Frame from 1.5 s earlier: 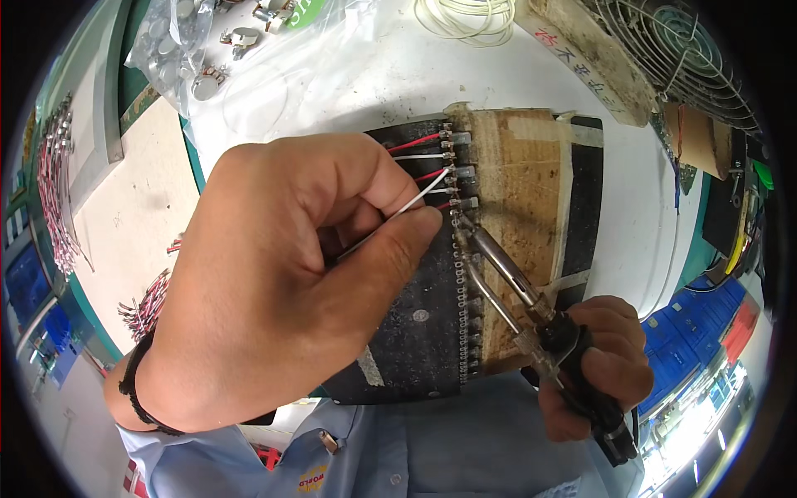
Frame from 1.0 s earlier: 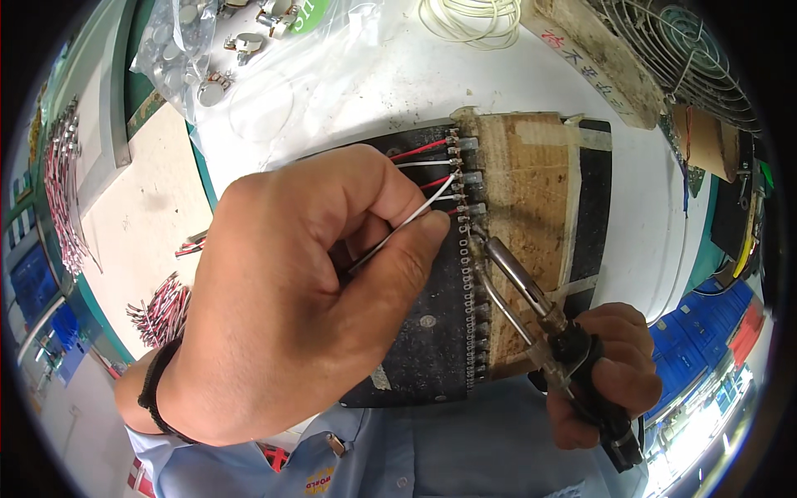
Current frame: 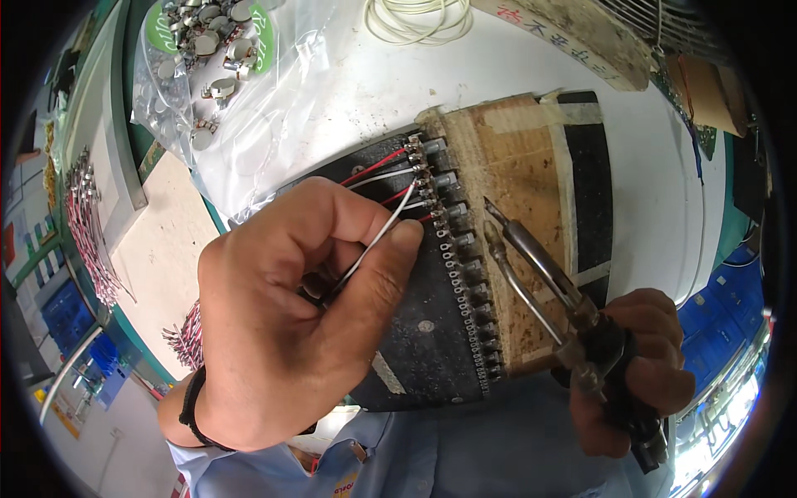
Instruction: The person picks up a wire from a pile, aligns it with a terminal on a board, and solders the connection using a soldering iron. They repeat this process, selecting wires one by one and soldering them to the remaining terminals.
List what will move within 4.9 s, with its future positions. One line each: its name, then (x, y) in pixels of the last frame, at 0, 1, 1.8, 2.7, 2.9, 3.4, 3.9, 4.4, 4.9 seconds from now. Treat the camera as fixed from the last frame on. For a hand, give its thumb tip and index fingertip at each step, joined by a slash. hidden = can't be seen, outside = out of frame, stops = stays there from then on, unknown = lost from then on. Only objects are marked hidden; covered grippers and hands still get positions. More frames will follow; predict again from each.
soldering iron with black handle: (596, 336) (600, 314) (588, 337) (563, 349) (569, 351) (562, 352) (566, 353) (570, 349) (590, 335)
red and white wire pair: (355, 265) (349, 231) (360, 255) (374, 268) (373, 267) (370, 267) (372, 268) (378, 272) (352, 263)
left hand: (396, 237)/(377, 252) (383, 237)/(367, 228) (397, 256)/(393, 257) (412, 260)/(408, 260) (413, 258)/(410, 264) (419, 256)/(416, 262) (405, 256)/(401, 261) (406, 259)/(406, 261) (409, 254)/(397, 256)
right hand: (567, 474)/(639, 368) (570, 444)/(642, 348) (558, 454)/(618, 363) (541, 474)/(597, 378) (546, 473)/(601, 378) (540, 461)/(592, 379) (545, 461)/(601, 380) (547, 473)/(603, 375) (560, 459)/(631, 369)

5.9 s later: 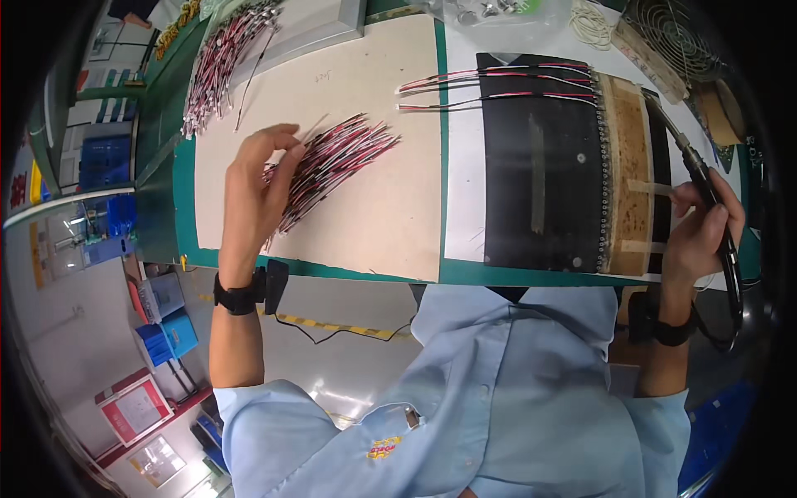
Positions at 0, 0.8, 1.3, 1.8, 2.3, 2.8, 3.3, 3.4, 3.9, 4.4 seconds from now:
soldering iron with black handle: (704, 187) (643, 221) (675, 194) (664, 162) (681, 188) (658, 214) (657, 210) (659, 209) (662, 207) (668, 212)
red and white wire pair: hidden (465, 214) (582, 235) (618, 188) (584, 127) stops
left hand: (295, 153)/(291, 143) (432, 222)/(428, 220) (600, 240)/(589, 238) (614, 189)/(600, 192) (580, 122)/(569, 130) (580, 131)/(571, 132) stops
right hand: (722, 209)/(713, 168) (616, 284)/(645, 196) (632, 245)/(670, 196) (632, 210)/(666, 165) (666, 264)/(696, 197) (672, 289)/(683, 213) (671, 280)/(684, 209) (672, 279)/(683, 207) (677, 276)/(687, 205) (675, 262)/(692, 213)

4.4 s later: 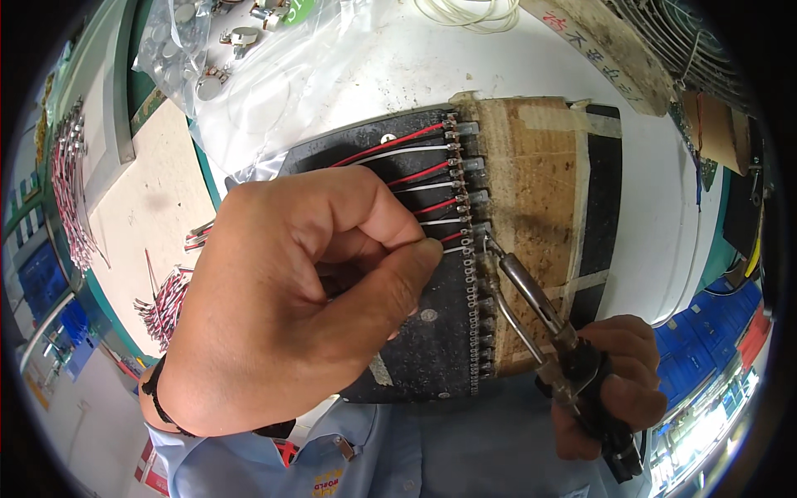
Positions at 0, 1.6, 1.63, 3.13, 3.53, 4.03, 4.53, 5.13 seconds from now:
soldering iron with black handle: (578, 359) (561, 364) (564, 363) (563, 370) (557, 365) (561, 366) (579, 360) (601, 344)
red and white wire pair: (447, 242) (442, 242) (441, 242) (437, 241) (350, 280) (345, 281) (344, 279) (312, 243)
left hand: (419, 261)/(407, 269) (419, 260)/(406, 269) (419, 260)/(405, 270) (423, 258)/(410, 262) (412, 261)/(399, 261) (410, 260)/(397, 260) (421, 257)/(403, 258) (328, 271)/(323, 248)
right hand: (552, 442)/(609, 386) (546, 455)/(598, 386) (547, 456)/(599, 387) (550, 468)/(593, 393) (547, 463)/(586, 392) (549, 458)/(596, 391) (548, 469)/(613, 391) (555, 417)/(627, 340)

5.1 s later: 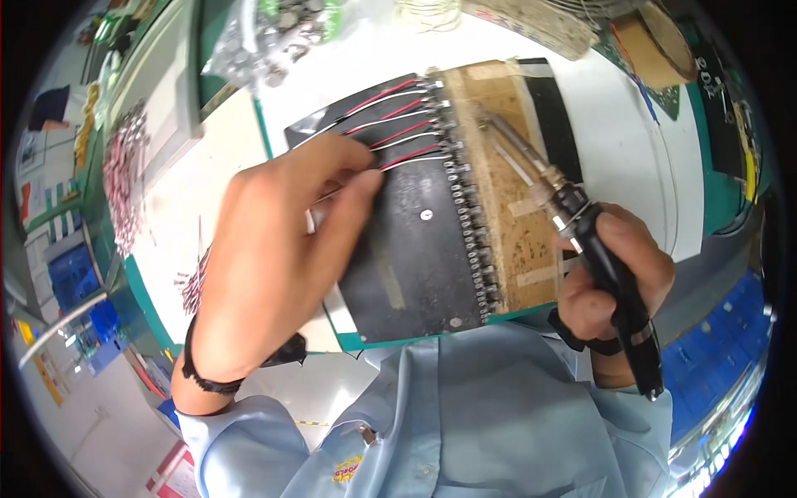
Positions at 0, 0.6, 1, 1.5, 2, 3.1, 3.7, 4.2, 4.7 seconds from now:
soldering iron with black handle: (580, 222) (632, 171) (647, 162) (454, 312) (523, 277) (515, 206) (582, 221) (547, 262) (548, 260)
red and white wire pair: hidden (207, 253) (176, 261) (343, 372) (449, 353) (430, 282) (439, 179) stops
left hand: (351, 179)/(349, 170) (207, 259)/(205, 250) (182, 263)/(180, 259) (367, 365)/(362, 363) (443, 349)/(434, 362) (416, 301)/(418, 296) (426, 187)/(418, 199) (424, 192)/(419, 202) (423, 194)/(418, 200)
right hand: (563, 313)/(606, 217) (664, 219)/(651, 154) (687, 226)/(669, 145) (414, 365)/(432, 329) (476, 348)/(497, 331) (456, 302)/(503, 235) (562, 320)/(612, 241) (547, 357)/(585, 270) (546, 363)/(589, 267)

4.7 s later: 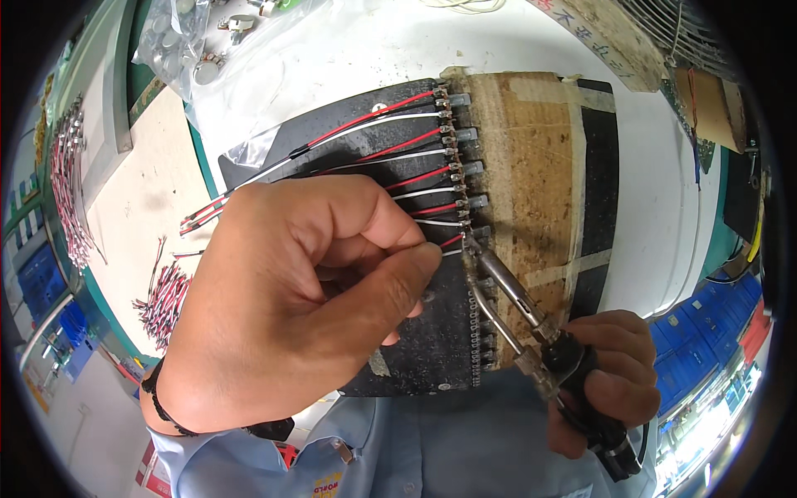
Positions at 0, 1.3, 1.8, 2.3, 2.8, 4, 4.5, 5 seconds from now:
soldering iron with black handle: (560, 354) (559, 360) (576, 364) (563, 369) (561, 366) (582, 355) (626, 335) (655, 260)
red and white wire pair: (446, 247) (443, 248) (447, 251) (446, 251) (445, 252) (437, 226) (313, 261) (307, 257)
left hand: (421, 265)/(412, 270) (427, 264)/(414, 272) (425, 266)/(417, 273) (425, 269)/(417, 273) (421, 273)/(408, 279) (423, 257)/(406, 266) (276, 333)/(239, 278) (154, 306)/(147, 298)
right hand: (538, 457)/(604, 379) (552, 456)/(591, 385) (555, 474)/(615, 382) (540, 475)/(606, 390) (543, 467)/(604, 387) (558, 454)/(612, 382) (585, 388)/(650, 281) (646, 314)/(674, 244)

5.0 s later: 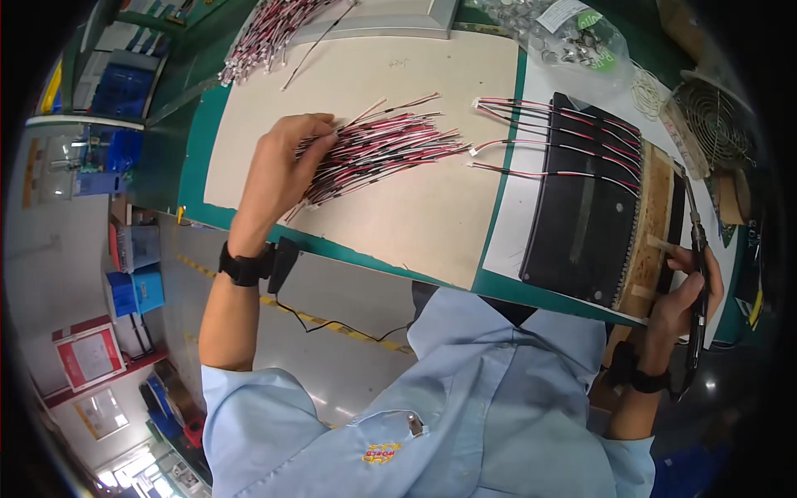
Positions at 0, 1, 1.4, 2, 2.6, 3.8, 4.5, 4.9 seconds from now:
soldering iron with black handle: (699, 249) (669, 272) (669, 267) (656, 283) (659, 268) (665, 300) (675, 288) (676, 290)
red and white wire pair: (330, 134) (582, 301) (629, 290) (606, 291) (620, 286) (622, 213) stops
left hand: (327, 143)/(325, 133) (575, 309)/(573, 290) (622, 295)/(612, 295) (598, 287)/(597, 289) (611, 291)/(606, 285) (611, 210)/(606, 214) (616, 205)/(609, 210) (615, 205)/(607, 210)
right hand: (698, 274)/(706, 248) (622, 310)/(656, 282) (629, 302)/(671, 277) (612, 311)/(643, 297) (618, 302)/(663, 273) (660, 368)/(689, 300) (668, 328)/(693, 296) (669, 332)/(692, 297)

